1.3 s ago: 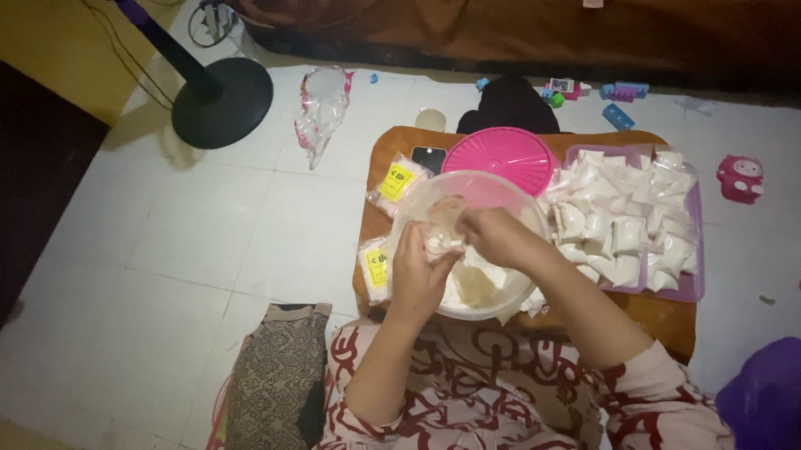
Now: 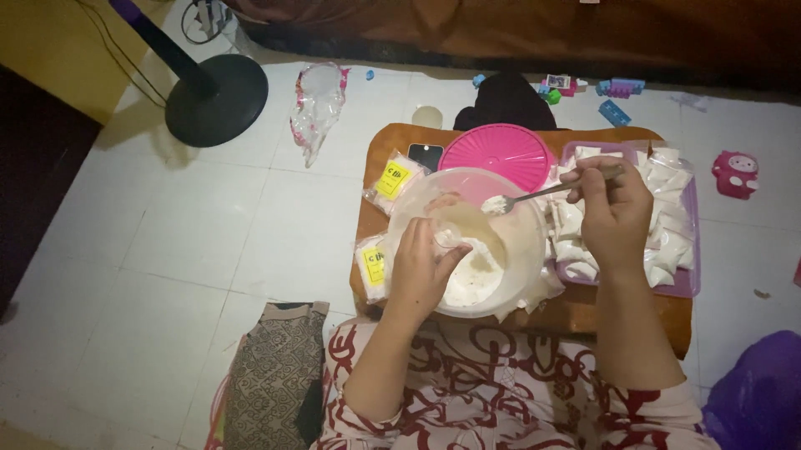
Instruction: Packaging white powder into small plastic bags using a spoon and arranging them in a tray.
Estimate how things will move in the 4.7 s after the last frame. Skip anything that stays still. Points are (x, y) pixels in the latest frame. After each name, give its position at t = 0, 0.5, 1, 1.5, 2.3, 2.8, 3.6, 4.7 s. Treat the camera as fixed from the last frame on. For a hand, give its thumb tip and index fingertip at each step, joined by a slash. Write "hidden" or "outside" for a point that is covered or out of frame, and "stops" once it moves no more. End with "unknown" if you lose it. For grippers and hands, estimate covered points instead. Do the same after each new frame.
long metal spoon: (551, 190) (555, 194) (557, 195) (475, 245) (476, 227) (506, 215) (560, 194) (513, 243)
small clear plastic bag of white powder: (446, 235) (447, 236) (449, 240) (450, 239) (431, 238) (429, 239) (441, 239) (441, 242)
right hand: (590, 169)/(578, 166) (598, 170)/(585, 170) (610, 169)/(604, 166) (500, 249)/(487, 246) (489, 213)/(480, 207) (462, 243)/(454, 238) (611, 173)/(601, 170) (599, 284)/(606, 283)

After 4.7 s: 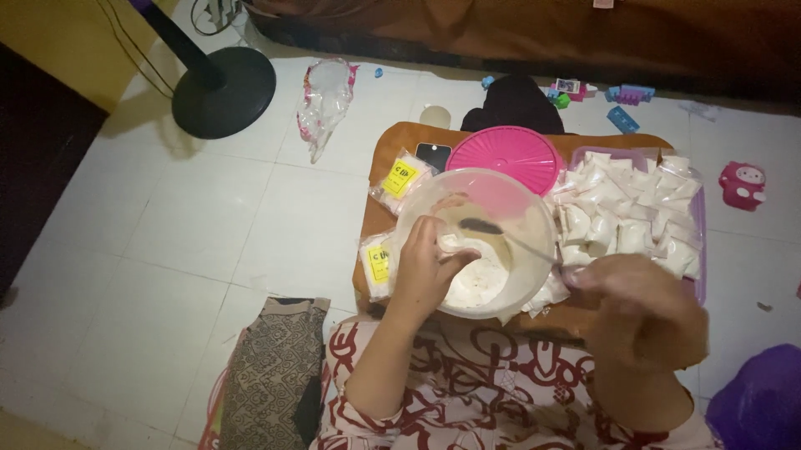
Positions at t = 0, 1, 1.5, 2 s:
long metal spoon: (526, 246) (481, 265) hidden hidden
left hand: (482, 250)/(447, 235) (475, 241)/(441, 233) (479, 243)/(448, 237) (473, 250)/(459, 210)
right hand: (611, 290)/(620, 289) (495, 253)/(489, 253) (459, 244)/(467, 242) (473, 242)/(476, 236)

